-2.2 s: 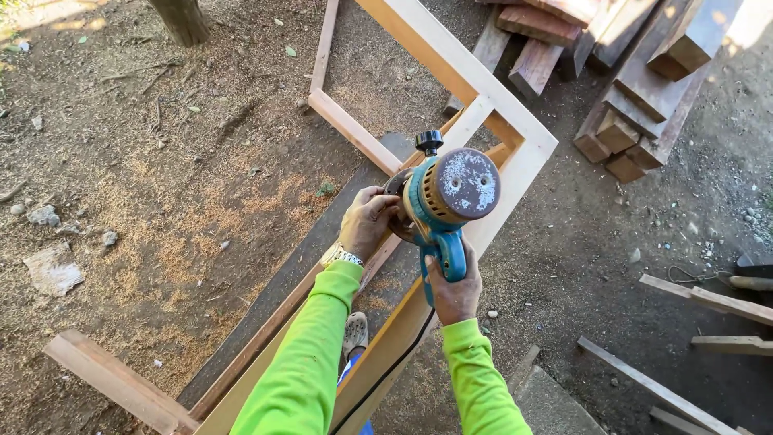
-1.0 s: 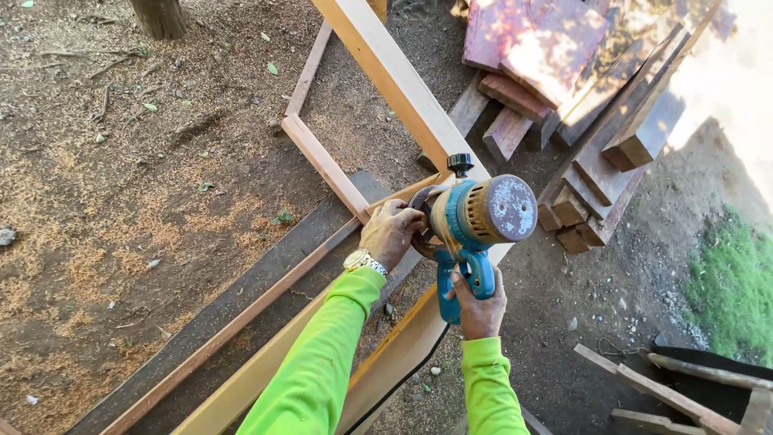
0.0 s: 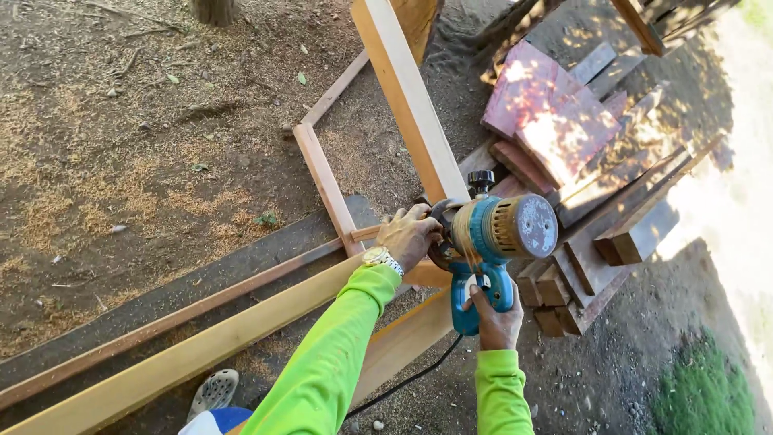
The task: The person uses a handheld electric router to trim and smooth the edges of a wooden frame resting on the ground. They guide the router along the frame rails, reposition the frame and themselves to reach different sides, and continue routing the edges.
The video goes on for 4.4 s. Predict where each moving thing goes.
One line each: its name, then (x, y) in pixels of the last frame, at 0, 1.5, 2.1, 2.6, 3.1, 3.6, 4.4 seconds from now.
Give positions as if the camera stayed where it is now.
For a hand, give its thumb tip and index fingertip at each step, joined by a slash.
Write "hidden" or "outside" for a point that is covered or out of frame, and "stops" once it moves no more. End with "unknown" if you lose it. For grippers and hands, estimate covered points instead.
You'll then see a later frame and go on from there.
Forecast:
teal electric router: (487, 236) (495, 239) (496, 249) (497, 257) (495, 256) (485, 254) (476, 253)
left hand: (437, 240)/(439, 230) (440, 246)/(443, 229) (438, 248)/(451, 220) (423, 245)/(444, 238) (425, 254)/(443, 243) (424, 253)/(437, 244) (425, 252)/(434, 242)
right hand: (472, 288)/(488, 269) (485, 295)/(498, 273) (477, 302)/(493, 283) (474, 307)/(491, 292) (466, 306)/(483, 291) (457, 304)/(473, 291) (451, 306)/(469, 291)

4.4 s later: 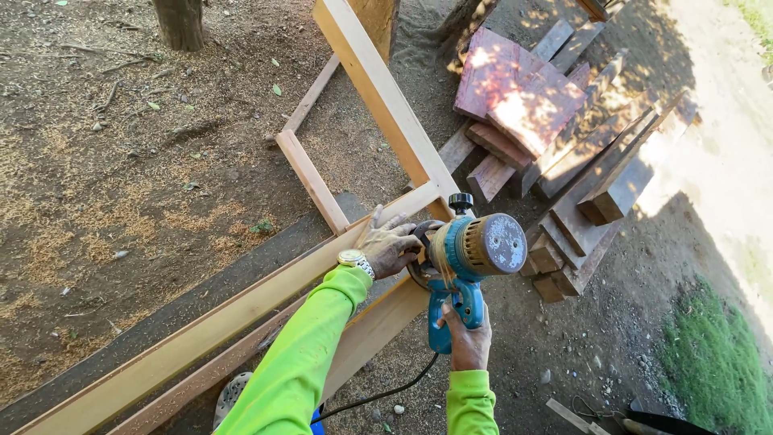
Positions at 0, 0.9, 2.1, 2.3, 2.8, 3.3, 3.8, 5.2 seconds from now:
teal electric router: (463, 251) (459, 254) (435, 278) (434, 279) (434, 287) (431, 287) (425, 288) (413, 296)
left hand: (413, 258)/(420, 246) (414, 259)/(414, 249) (393, 283)/(392, 276) (393, 285)/(392, 276) (388, 287)/(389, 280) (385, 290)/(387, 283) (380, 294)/(380, 287) (366, 302)/(368, 293)
right hand: (446, 308)/(461, 290) (442, 309)/(456, 291) (418, 340)/(436, 315) (417, 341)/(437, 316) (414, 350)/(432, 323) (411, 352)/(430, 325) (407, 356)/(429, 326) (395, 363)/(416, 332)

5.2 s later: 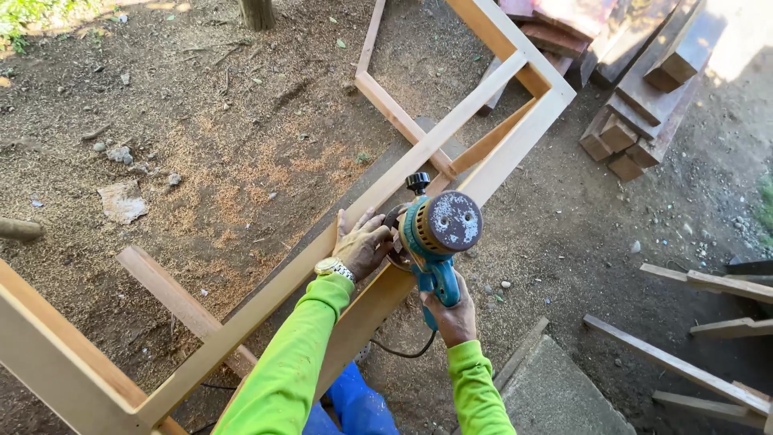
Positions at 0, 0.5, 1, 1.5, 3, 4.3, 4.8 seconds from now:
teal electric router: (432, 234) (431, 241) (429, 242) (422, 245) (402, 299) (381, 366) (375, 367)
left hand: (390, 247)/(391, 239) (386, 252)/(388, 242) (382, 254)/(385, 244) (379, 256)/(381, 246) (357, 313)/(356, 303) (338, 396)/(338, 383) (341, 402)/(336, 392)
right hand: (422, 295)/(440, 267) (418, 301)/(435, 273) (419, 303)/(434, 276) (414, 303)/(428, 277) (402, 366)/(416, 331) (405, 428)/(410, 407) (410, 424)/(410, 398)

